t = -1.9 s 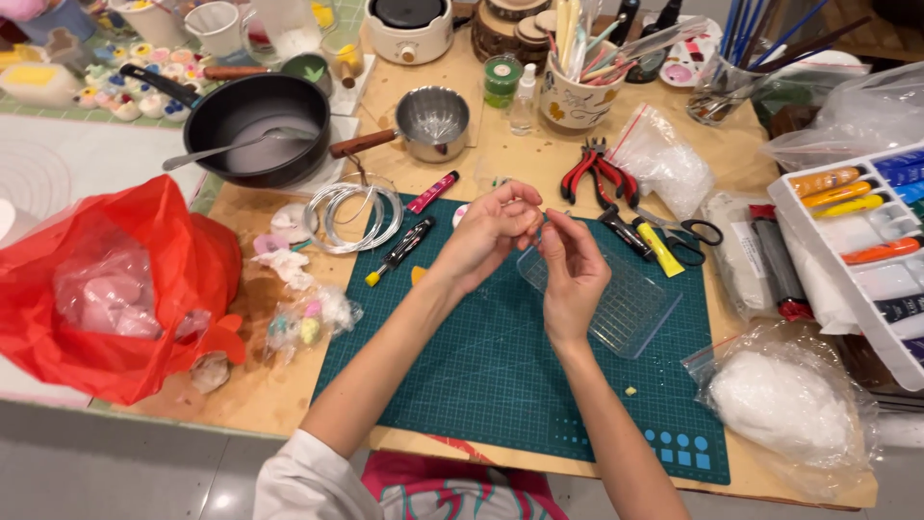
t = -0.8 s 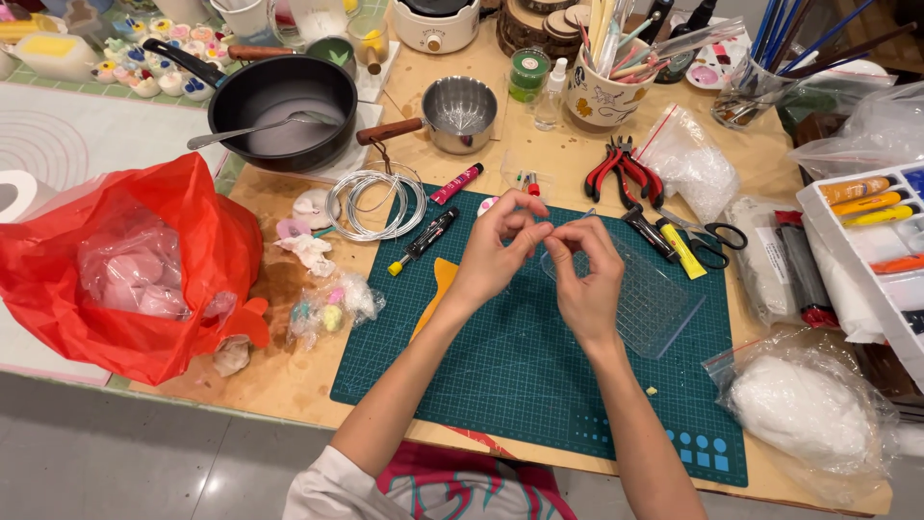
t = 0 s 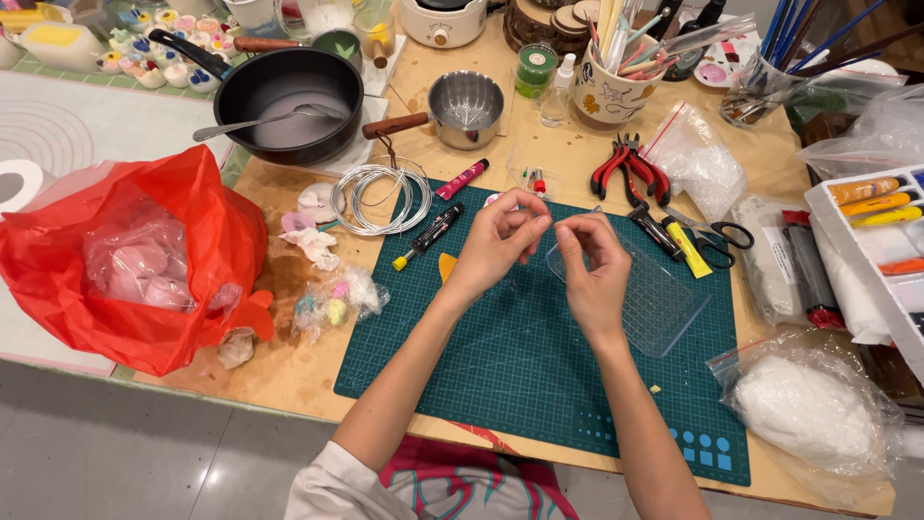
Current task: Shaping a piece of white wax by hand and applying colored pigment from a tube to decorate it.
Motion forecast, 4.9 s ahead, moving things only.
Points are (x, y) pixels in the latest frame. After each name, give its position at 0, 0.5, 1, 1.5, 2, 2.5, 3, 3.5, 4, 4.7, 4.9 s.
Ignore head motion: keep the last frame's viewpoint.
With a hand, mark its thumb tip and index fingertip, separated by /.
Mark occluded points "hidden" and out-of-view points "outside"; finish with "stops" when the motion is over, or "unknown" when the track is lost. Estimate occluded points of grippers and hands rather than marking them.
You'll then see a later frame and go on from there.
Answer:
orange plastic scraper: (446, 267) (446, 267) (439, 310) (399, 233) (426, 54) (439, 80) (459, 89) (452, 92) (441, 86) (419, 68) (420, 67)
clump of translucent white wax pellets: hidden hidden hidden hidden hidden hidden hidden hidden (481, 100) (466, 75) (466, 74)
left hand: (547, 220)/(546, 215) (465, 210)/(462, 239) (439, 325)/(426, 314) (409, 230)/(400, 215) (435, 33)/(432, 24) (446, 55)/(448, 48) (453, 67)/(454, 63) (441, 78)/(443, 75) (424, 73)/(423, 74) (400, 64)/(399, 63) (400, 63)/(398, 62)
right hand: (558, 231)/(558, 229) (579, 227)/(564, 234) (523, 252)/(526, 248) (534, 242)/(534, 226) (504, 258)/(503, 248) (499, 264)/(500, 253) (503, 267)/(504, 255) (502, 268)/(506, 258) (504, 265)/(505, 255) (514, 257)/(514, 242) (520, 248)/(518, 233)

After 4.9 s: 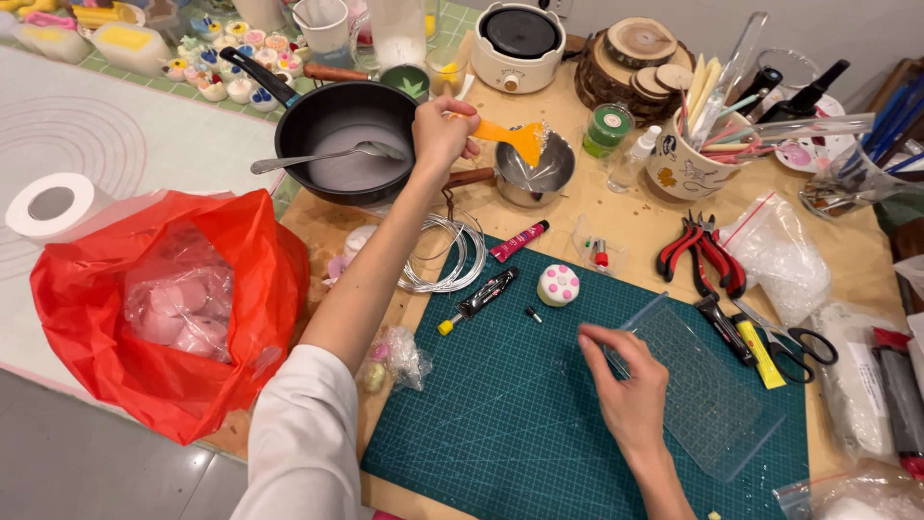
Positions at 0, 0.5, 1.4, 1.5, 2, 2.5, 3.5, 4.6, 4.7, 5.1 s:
orange plastic scraper: (508, 136) (508, 141) (524, 143) (534, 180) (553, 292) (545, 298) (536, 307) stops
clump of translucent white wax pellets: (543, 136) (544, 144) (563, 145) (577, 188) (597, 306) (589, 314) (573, 326) (579, 312) (573, 313) hidden
left hand: (476, 117)/(474, 115) (480, 123)/(477, 120) (485, 131)/(481, 124) (497, 157)/(492, 148) (518, 260)/(515, 255) (510, 263)/(507, 258) (514, 273)/(509, 267) (510, 272)/(504, 267) (511, 272)/(506, 267) (523, 279)/(517, 274)
right hand: (590, 339)/(589, 321) (577, 338)/(579, 333) (608, 321)/(601, 297) (627, 319)/(613, 290) (594, 361)/(619, 299) (607, 329)/(622, 284) (572, 332)/(568, 316) (588, 325)/(576, 308) (585, 327)/(576, 306) (559, 337)/(569, 309)

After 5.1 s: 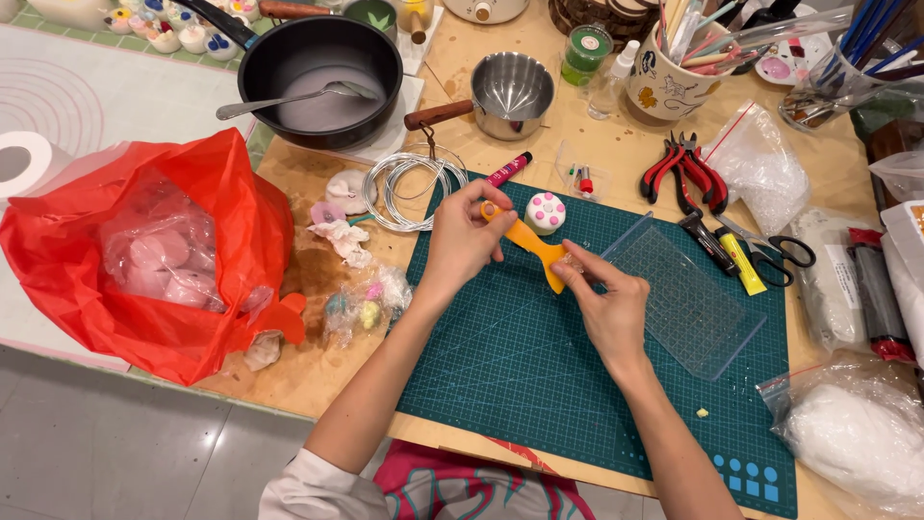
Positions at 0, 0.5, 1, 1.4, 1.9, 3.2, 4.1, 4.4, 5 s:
orange plastic scraper: (533, 243) (537, 233) (522, 212) (472, 186) (475, 304) (480, 291) stops
left hand: (515, 214)/(508, 209) (509, 205)/(501, 202) (492, 189)/(484, 174) (439, 193)/(438, 191) (467, 346)/(463, 340) (583, 245)/(593, 243) (629, 262)/(638, 249) (631, 241)/(642, 228) (601, 208)/(608, 209)
right hand: (555, 272)/(564, 243) (609, 242)/(601, 232) (601, 244)/(581, 235) (611, 241)/(594, 250) (647, 240)/(628, 235) (673, 233)/(677, 246) (631, 245)/(622, 236) (641, 242)/(629, 232) (710, 229)/(690, 220)

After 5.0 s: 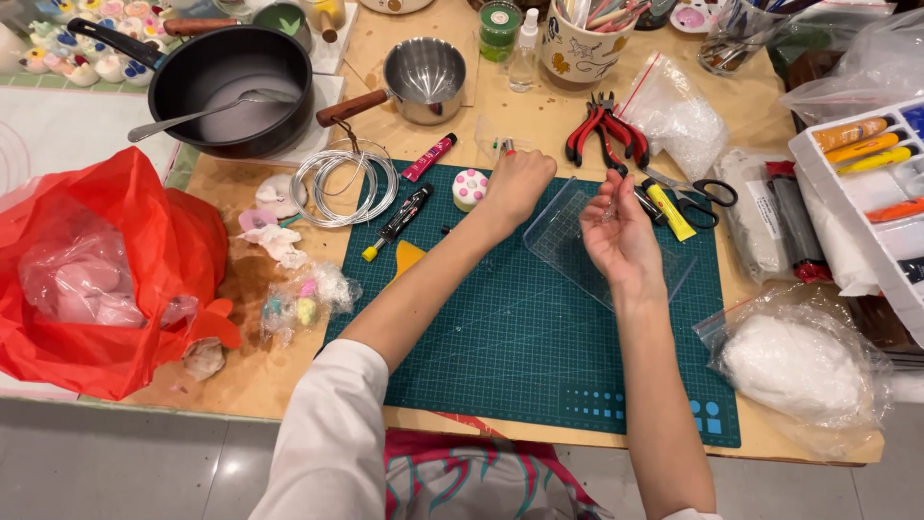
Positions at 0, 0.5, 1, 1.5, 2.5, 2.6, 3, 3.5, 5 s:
clump of translucent white wax pellets: hidden hidden (547, 234) (546, 234) (559, 231) (560, 233) (619, 228) hidden hidden
left hand: (533, 176)/(539, 175) (558, 155)/(571, 145) (562, 159)/(572, 156) (561, 149)/(569, 145) (562, 178)/(569, 169) (562, 172)/(570, 164) (556, 160)/(562, 158) (560, 151)/(566, 147) (456, 347)/(478, 332)
right hand: (633, 179)/(614, 174) (606, 197)/(594, 192) (563, 210)/(549, 209) (563, 211)/(550, 209) (579, 214)/(558, 198) (580, 216)/(562, 200) (640, 215)/(635, 199) (652, 240)/(636, 235) (700, 237)/(710, 241)

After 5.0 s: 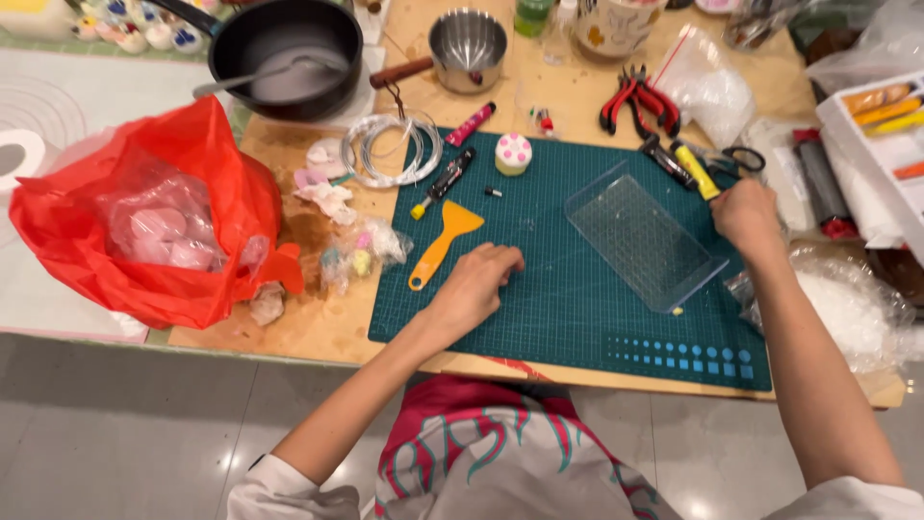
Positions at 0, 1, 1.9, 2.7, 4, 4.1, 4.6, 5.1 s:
left hand: (493, 284)/(516, 268) outside (406, 0)/(406, 0) outside outside outside outside outside
right hand: (718, 197)/(727, 202) (511, 2)/(513, 4) outside outside outside outside outside outside

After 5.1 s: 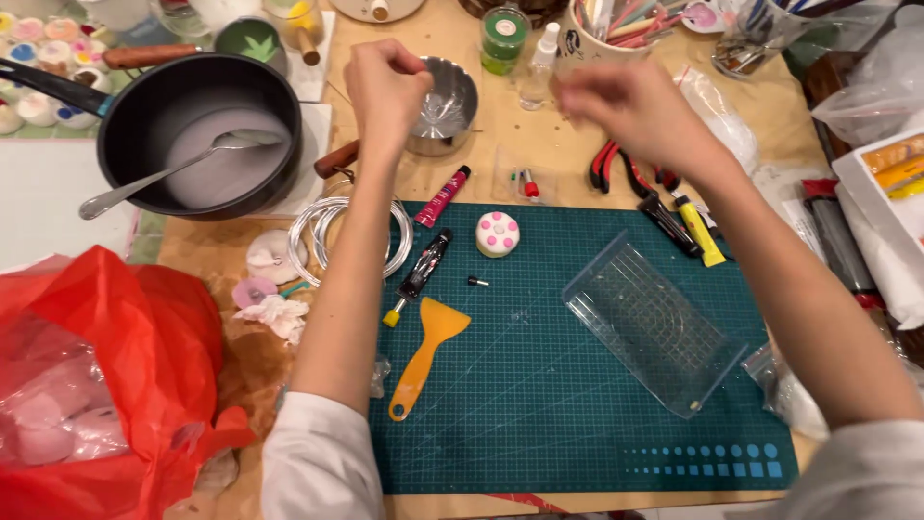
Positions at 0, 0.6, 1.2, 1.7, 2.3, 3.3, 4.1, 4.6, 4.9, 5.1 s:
small steel pot with wooden handle: (440, 107) (440, 107) (440, 107) (428, 93) (425, 89) outside outside outside hidden hidden
left hand: (426, 71)/(418, 69) (415, 72)/(417, 67) (430, 49)/(428, 43) (383, 127)/(366, 121) (375, 122)/(372, 117) outside outside outside unknown
right hand: (563, 94)/(553, 74) (561, 144)/(561, 137) (457, 96)/(465, 88) (436, 75)/(435, 62) (443, 79)/(439, 53) (397, 20)/(413, 14) (379, 23)/(389, 26) (425, 30)/(426, 10) (552, 52)/(546, 45) (632, 168)/(614, 135)

